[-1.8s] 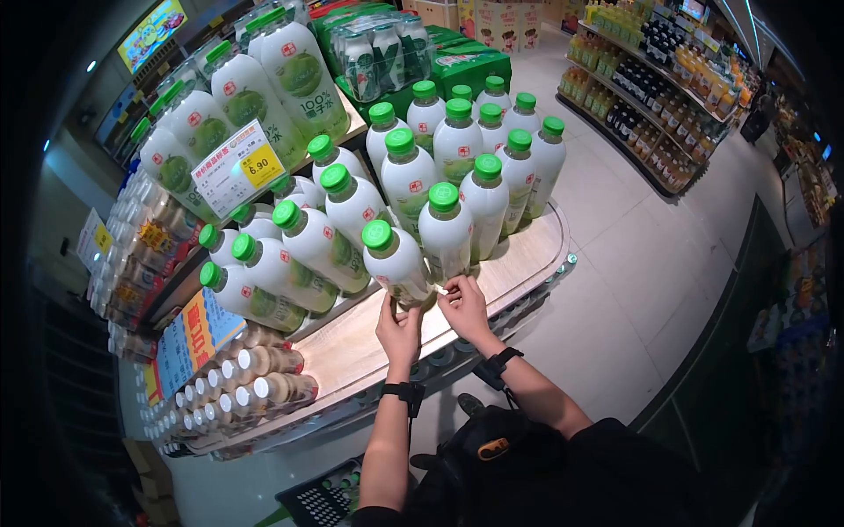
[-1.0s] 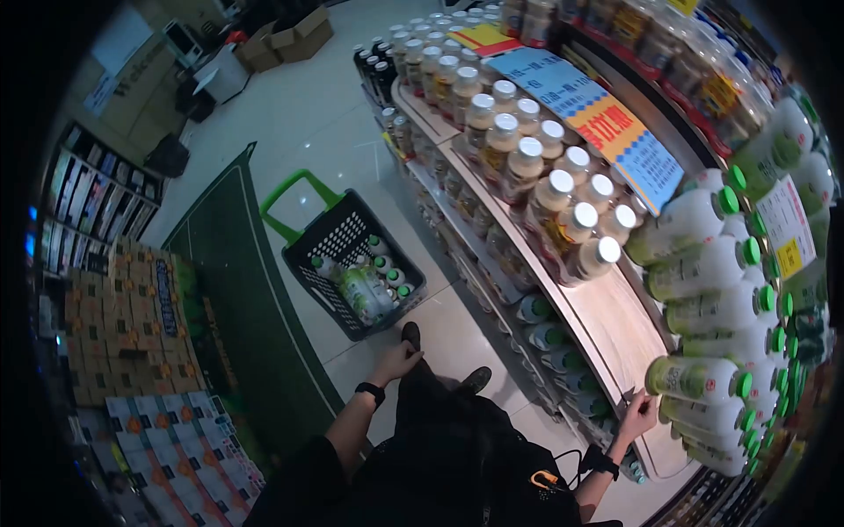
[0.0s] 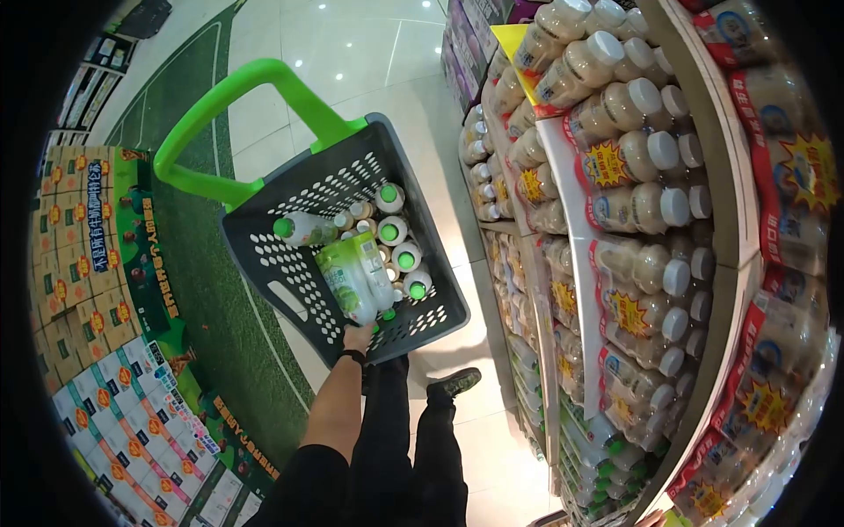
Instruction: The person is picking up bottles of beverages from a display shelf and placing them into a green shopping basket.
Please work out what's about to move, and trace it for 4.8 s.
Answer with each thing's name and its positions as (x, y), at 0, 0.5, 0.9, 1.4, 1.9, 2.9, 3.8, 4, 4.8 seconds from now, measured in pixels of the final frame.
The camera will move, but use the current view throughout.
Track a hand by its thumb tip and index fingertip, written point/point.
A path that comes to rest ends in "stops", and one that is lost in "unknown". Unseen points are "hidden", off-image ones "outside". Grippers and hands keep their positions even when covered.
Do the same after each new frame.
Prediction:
white coconut water bottle with green cap: (346, 282) (344, 277) (346, 282) outside hidden (723, 522) (731, 507) (728, 503) (715, 509)
left hand: (375, 316)/(356, 320) (373, 315)/(368, 318) (323, 281)/(339, 286) outside unknown
right hand: (659, 511)/(658, 509) (667, 510)/(667, 509) (675, 502)/(664, 508) unknown

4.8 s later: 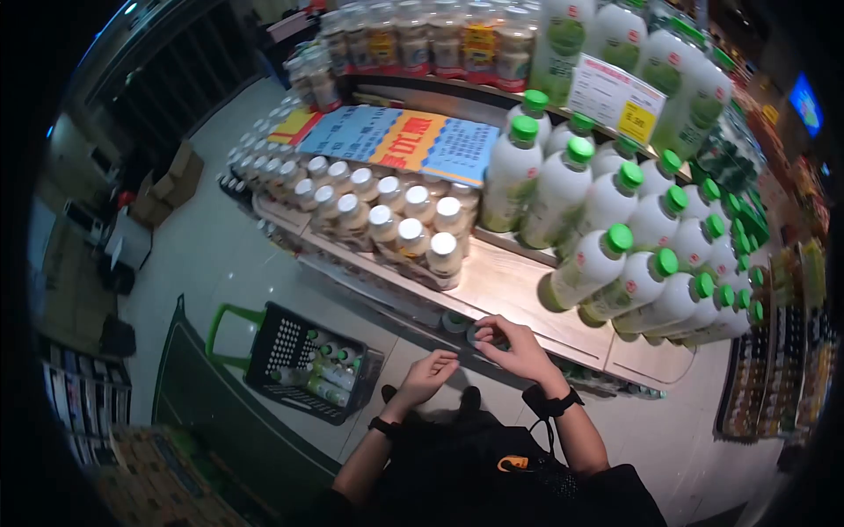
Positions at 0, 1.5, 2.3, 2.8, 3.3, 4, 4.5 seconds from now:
white coconut water bottle with green cap: (290, 375) (291, 368) (286, 362) (424, 334) (570, 253) (525, 237) (546, 226)
left hand: (454, 362)/(455, 355) (286, 370)/(278, 369) (276, 372)/(268, 359) (424, 348)/(410, 323) (586, 229)/(574, 205) (528, 279)/(511, 252) (549, 267)/(525, 236)
right hand: (480, 343)/(480, 322) (365, 375)/(368, 375) (309, 380)/(288, 342) (434, 367)/(427, 300) (534, 283)/(580, 243) (539, 316)/(549, 282) (577, 319)/(578, 306)

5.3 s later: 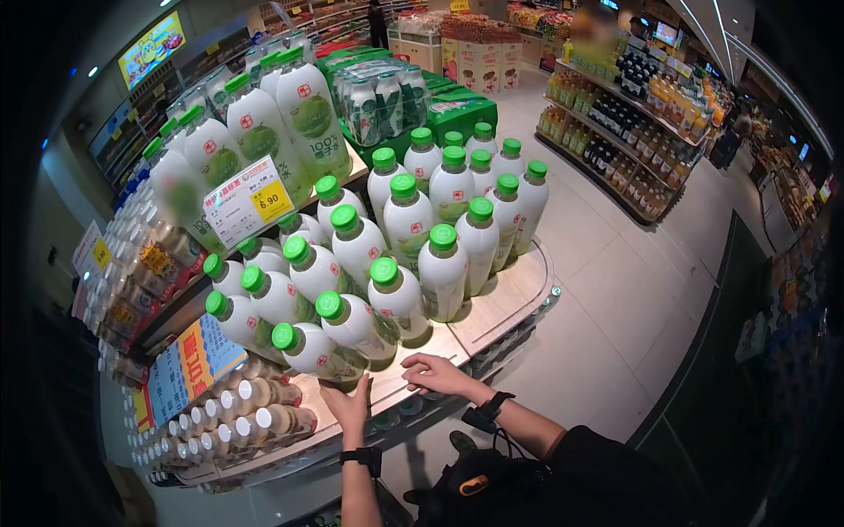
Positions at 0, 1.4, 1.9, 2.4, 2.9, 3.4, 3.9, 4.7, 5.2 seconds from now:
white coconut water bottle with green cap: (320, 353) (336, 377) stops
left hand: (368, 374)/(328, 365) outside outside outside outside outside outside (395, 523)/(396, 523) (399, 518)/(398, 518)
right hand: (407, 372)/(403, 364) (403, 424)/(405, 420) (402, 443)/(416, 444) (352, 413)/(364, 415) (348, 405)/(357, 397) (351, 409)/(357, 406) (395, 417)/(398, 417) (424, 502)/(424, 494) (419, 501)/(418, 494)

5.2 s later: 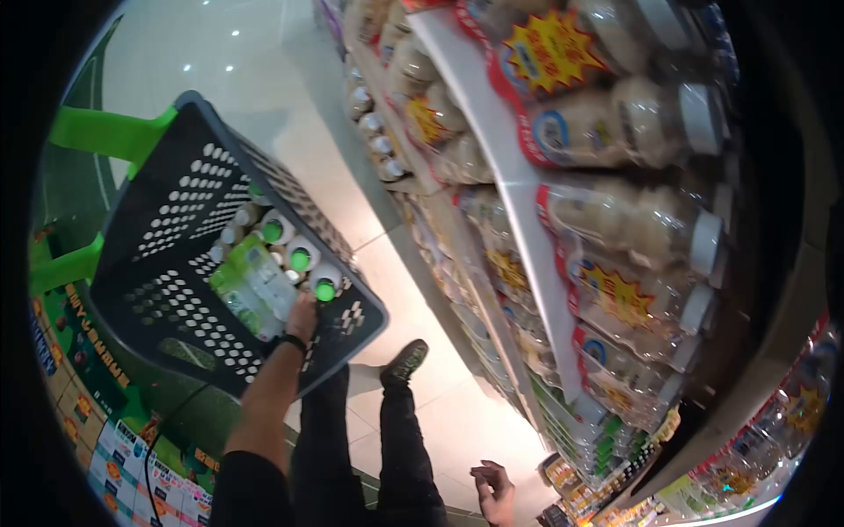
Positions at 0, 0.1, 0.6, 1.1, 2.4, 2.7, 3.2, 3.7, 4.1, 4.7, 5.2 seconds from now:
white coconut water bottle with green cap: (269, 279) (261, 270) (249, 257) hidden (764, 474) hidden hidden hidden hidden hidden hidden
left hand: (310, 312)/(307, 302) (307, 308)/(305, 301) (242, 272)/(224, 251) unknown
right hand: (478, 473)/(484, 461) (476, 477)/(482, 465) (523, 484)/(525, 460) unknown

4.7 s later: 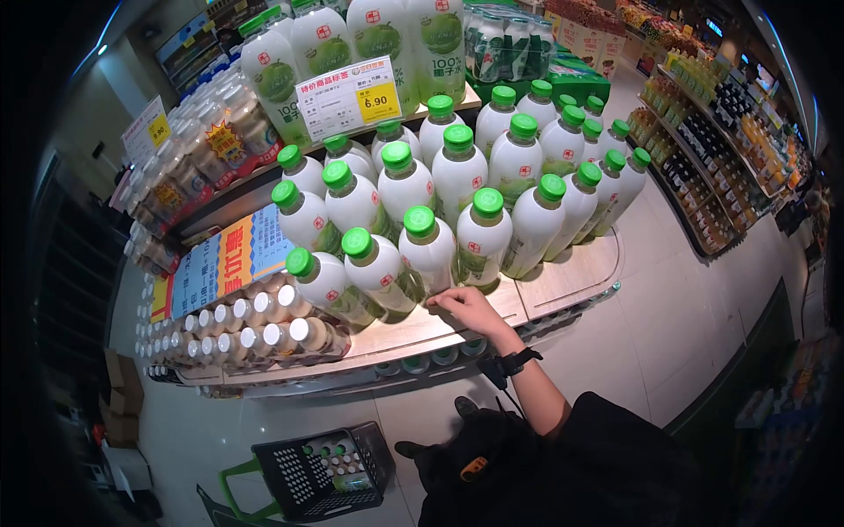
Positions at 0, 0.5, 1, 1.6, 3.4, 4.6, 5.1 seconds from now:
white coconut water bottle with green cap: (352, 484) (352, 484) (352, 484) (352, 484) hidden (375, 470) (381, 367)
left hand: (387, 487)/(382, 484) (384, 475)/(382, 473) (392, 459)/(392, 457) (418, 491)/(421, 489) unknown
right hand: (436, 298)/(429, 299) (470, 288)/(468, 281) (515, 273)/(516, 262) (501, 298)/(503, 287) unknown

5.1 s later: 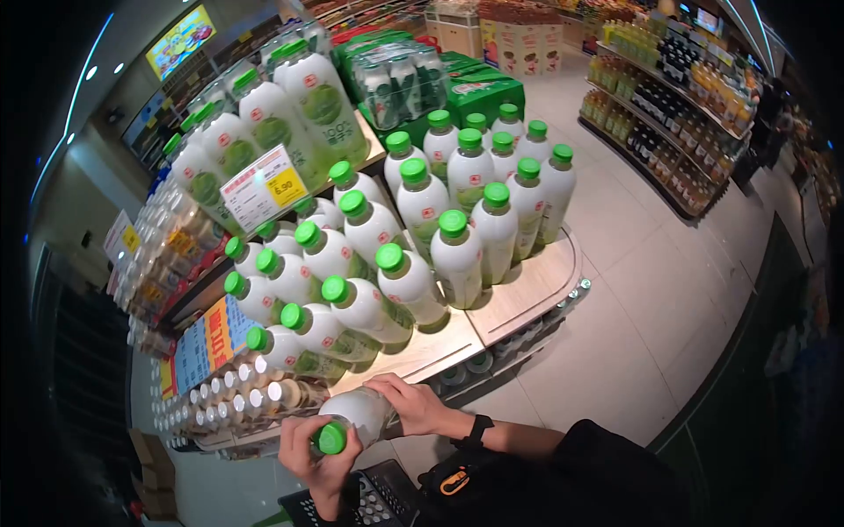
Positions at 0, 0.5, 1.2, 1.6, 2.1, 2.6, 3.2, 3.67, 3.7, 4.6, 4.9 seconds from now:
white coconut water bottle with green cap: (353, 416) (376, 379) (334, 401) (319, 403) (323, 409) (329, 415) (318, 404) (312, 397) (312, 395) (312, 406) (312, 406)
left hand: (352, 429)/(325, 419) (364, 395)/(341, 372) (376, 423)/(346, 409) (354, 421)/(331, 409) (362, 423)/(336, 408) (364, 432)/(329, 410) (357, 418)/(336, 402) (348, 411)/(332, 403) (348, 410)/(332, 402) (370, 453)/(362, 440) (393, 507)/(393, 507)
right hand: (386, 422)/(368, 380) (398, 389)/(390, 352) (366, 423)/(356, 376) (350, 421)/(342, 381) (354, 428)/(341, 388) (360, 433)/(351, 401) (355, 422)/(338, 378) (350, 414)/(335, 371) (350, 413)/(335, 371) (393, 410)/(393, 401) (432, 435)/(439, 437)

